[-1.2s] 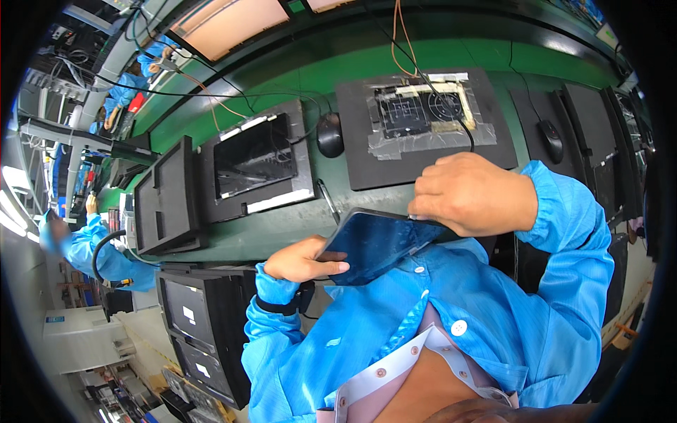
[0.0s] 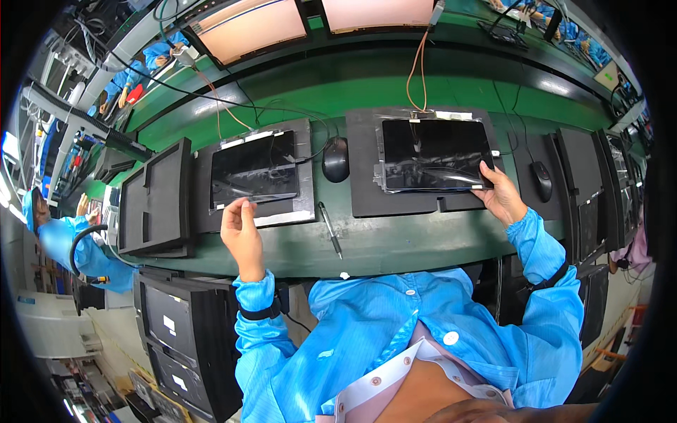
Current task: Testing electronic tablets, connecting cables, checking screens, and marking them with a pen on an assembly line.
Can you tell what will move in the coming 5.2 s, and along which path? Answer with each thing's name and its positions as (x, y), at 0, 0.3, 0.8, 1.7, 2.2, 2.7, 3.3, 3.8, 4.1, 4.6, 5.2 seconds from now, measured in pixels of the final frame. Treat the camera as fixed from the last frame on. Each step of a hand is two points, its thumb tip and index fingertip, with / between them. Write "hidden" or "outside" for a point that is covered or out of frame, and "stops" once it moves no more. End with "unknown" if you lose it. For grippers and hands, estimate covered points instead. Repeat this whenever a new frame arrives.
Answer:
black pen: (330, 229) (330, 229) (330, 229) (325, 217) (164, 324) (165, 307) (167, 363) (175, 366) (141, 292) (173, 247) (190, 298)
empty black foam tray: (154, 198) (154, 198) (154, 198) (154, 198) (154, 198) (154, 198) (154, 198) (154, 198) (154, 198) (126, 259) (175, 351)
left hand: (249, 201)/(251, 198) (313, 235)/(309, 230) (402, 234)/(390, 196) (230, 329)/(216, 329) (220, 372)/(194, 376) (221, 371)/(195, 375) (219, 371)/(194, 375) (219, 370)/(194, 374) (219, 371)/(195, 376) (204, 403)/(184, 418) outside/(210, 421)
right hand: (484, 161)/(479, 159) (485, 156)/(485, 163) (483, 191)/(484, 166) (333, 227)/(348, 216) (168, 324)/(164, 319) (163, 314)/(170, 315) (166, 375)/(172, 374) (172, 378)/(177, 377) (143, 309)/(136, 302) (177, 272)/(162, 267) (197, 312)/(179, 314)

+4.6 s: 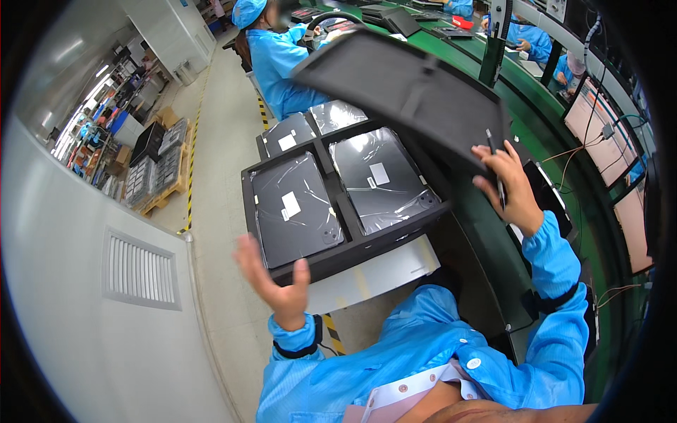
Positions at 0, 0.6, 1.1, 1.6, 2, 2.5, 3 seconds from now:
black tablet in plastic film: (550, 199) (550, 199) (550, 199) (550, 199) (550, 199) (550, 199) (453, 132)
black pen: (495, 167) (431, 194) (533, 302) (533, 291) stops
empty black foam tray: (407, 93) (340, 189) (375, 183) stops
left hand: (307, 260)/(255, 237) (240, 263)/(237, 255) (485, 304)/(495, 297) (530, 303)/(548, 281) (514, 233)/(533, 206) (520, 229)/(539, 210) (423, 139)/(420, 134)
right hand: (479, 180)/(480, 162) (433, 212)/(428, 193) (542, 305)/(545, 293) (541, 329)/(553, 320) (556, 251)/(561, 247) (559, 245)/(562, 243) (571, 261)/(578, 254)

